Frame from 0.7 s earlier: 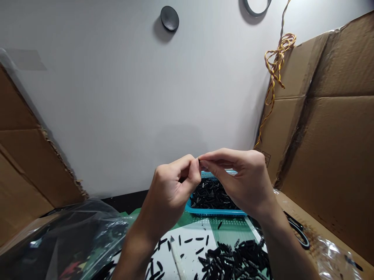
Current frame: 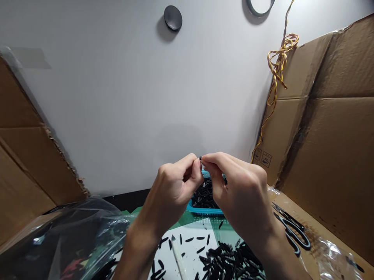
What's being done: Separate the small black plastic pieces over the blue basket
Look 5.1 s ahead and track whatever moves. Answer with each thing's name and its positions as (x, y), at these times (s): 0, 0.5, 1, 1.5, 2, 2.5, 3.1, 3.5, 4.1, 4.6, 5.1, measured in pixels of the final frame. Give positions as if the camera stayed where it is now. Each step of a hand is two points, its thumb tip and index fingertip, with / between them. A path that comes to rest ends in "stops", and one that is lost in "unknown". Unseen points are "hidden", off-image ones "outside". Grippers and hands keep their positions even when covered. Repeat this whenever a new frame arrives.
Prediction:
left hand: (199, 163)/(189, 184) (200, 167)/(191, 186) (198, 162)/(187, 190) (197, 157)/(189, 189) (194, 152)/(184, 191) (195, 151)/(196, 170) (200, 152)/(198, 176) (200, 152)/(195, 183) (204, 158)/(207, 170) (204, 153)/(204, 166) (202, 154)/(208, 166)
right hand: (214, 165)/(203, 170) (215, 169)/(207, 181) (223, 156)/(214, 163) (210, 163)/(202, 166) (206, 165)/(203, 165) (211, 162)/(208, 168) (211, 160)/(209, 168) (206, 160)/(212, 173) (208, 157)/(210, 168) (208, 158)/(205, 163) (207, 156)/(205, 164)

